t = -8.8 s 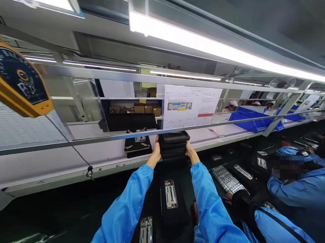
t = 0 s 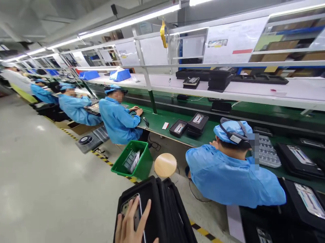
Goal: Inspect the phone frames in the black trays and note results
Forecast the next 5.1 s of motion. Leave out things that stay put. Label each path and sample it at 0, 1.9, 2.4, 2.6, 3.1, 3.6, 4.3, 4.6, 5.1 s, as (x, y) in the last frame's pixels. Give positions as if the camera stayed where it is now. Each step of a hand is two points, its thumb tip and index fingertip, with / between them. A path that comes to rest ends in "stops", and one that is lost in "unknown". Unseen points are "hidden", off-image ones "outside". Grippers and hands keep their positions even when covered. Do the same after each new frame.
stack of black trays with phone frames: hidden (152, 120) (155, 111) stops
black tray with phone frame: hidden (147, 113) (150, 105) stops
white sticker sheet with red marks: (166, 126) (166, 126) (166, 126) (166, 126) (166, 125) (168, 127) (159, 106) (159, 102) (163, 100)
purple tweezers: hidden (168, 121) (168, 121) (169, 120) (170, 118) (174, 112) (164, 88) (164, 86) (170, 86)

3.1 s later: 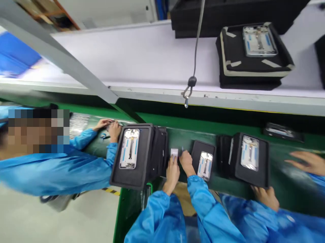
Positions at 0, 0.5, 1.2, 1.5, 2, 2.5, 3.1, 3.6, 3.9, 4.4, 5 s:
black tray with phone frame: (132, 155) (132, 155) (132, 155) (132, 155) (132, 155) (132, 155) (132, 155) (132, 155) (132, 155) (132, 155) (130, 148)
white sticker sheet with red marks: (174, 155) (180, 164) (169, 225) (166, 221) (185, 220) (184, 223) (180, 220) (175, 213) (133, 193) (134, 181) (118, 183)
purple tweezers: (183, 151) (214, 188) (197, 233) (198, 224) (258, 230) hidden outside (225, 212) (121, 154) (106, 151) (133, 148)
left hand: (179, 160)/(176, 155) (184, 156)/(180, 152) (166, 202)/(170, 189) (165, 198)/(168, 187) (188, 194)/(190, 188) (185, 196)/(190, 197) (180, 192)/(187, 199) (171, 188)/(175, 192) (127, 187)/(133, 187) (122, 177)/(128, 175) (104, 173)/(110, 172)
right hand: (174, 152)/(178, 150) (210, 184)/(206, 183) (186, 219)/(192, 199) (178, 209)/(186, 196) (214, 205)/(222, 203) (219, 225)/(230, 230) (207, 214)/(219, 230) (193, 198)/(200, 199) (126, 158)/(141, 154) (111, 158)/(126, 152) (136, 150)/(146, 148)

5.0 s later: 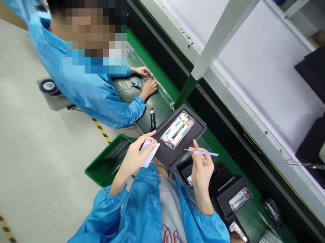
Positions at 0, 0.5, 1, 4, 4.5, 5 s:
black tray with phone frame: (178, 135) (179, 135) (185, 128) (169, 122) (191, 148) (217, 179)
white sticker sheet with red marks: (149, 153) (146, 144) (150, 131) (150, 130) (168, 162) (186, 195)
purple tweezers: (202, 152) (205, 146) (217, 140) (158, 154) (185, 161) (237, 214)
left hand: (154, 142)/(155, 143) (156, 129)/(154, 128) (159, 114)/(158, 113) (163, 125)/(153, 124) unknown
right hand: (193, 149)/(195, 150) (198, 145)/(199, 141) (206, 138)/(208, 133) (145, 156)/(150, 153) (178, 156)/(175, 153) (241, 215)/(227, 204)

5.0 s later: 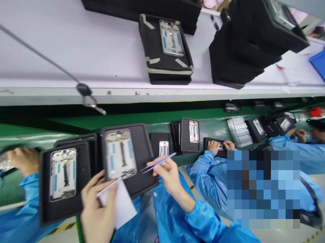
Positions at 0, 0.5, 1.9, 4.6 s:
black tray with phone frame: (127, 159) (194, 133) (188, 131) (188, 131)
black tray with phone frame: (66, 181) (66, 181) (66, 181) (149, 149)
white sticker sheet with red marks: (118, 203) (190, 155) (61, 211) hidden
purple tweezers: (159, 162) (215, 139) (48, 175) (178, 151)
left hand: (124, 176)/(122, 176) (190, 143)/(189, 145) (58, 208)/(63, 204) unknown
right hand: (153, 165)/(154, 162) (210, 138)/(210, 138) (34, 194)/(55, 181) (173, 150)/(170, 150)

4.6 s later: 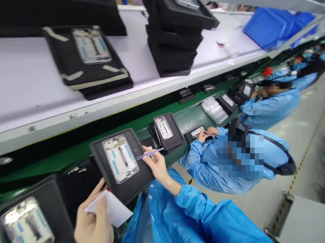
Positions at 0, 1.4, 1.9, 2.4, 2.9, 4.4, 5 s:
black tray with phone frame: (122, 164) (171, 128) (169, 128) (171, 123) (163, 123) stops
white sticker sheet with red marks: hidden (133, 189) (166, 157) (161, 149) (114, 199) outside outside
purple tweezers: (150, 154) (193, 130) (189, 131) (194, 122) (143, 153) outside (12, 231)
right hand: (141, 157)/(143, 156) (185, 127)/(185, 126) (183, 126)/(183, 127) (186, 120)/(187, 122) (130, 162)/(132, 158) outside outside/(27, 230)

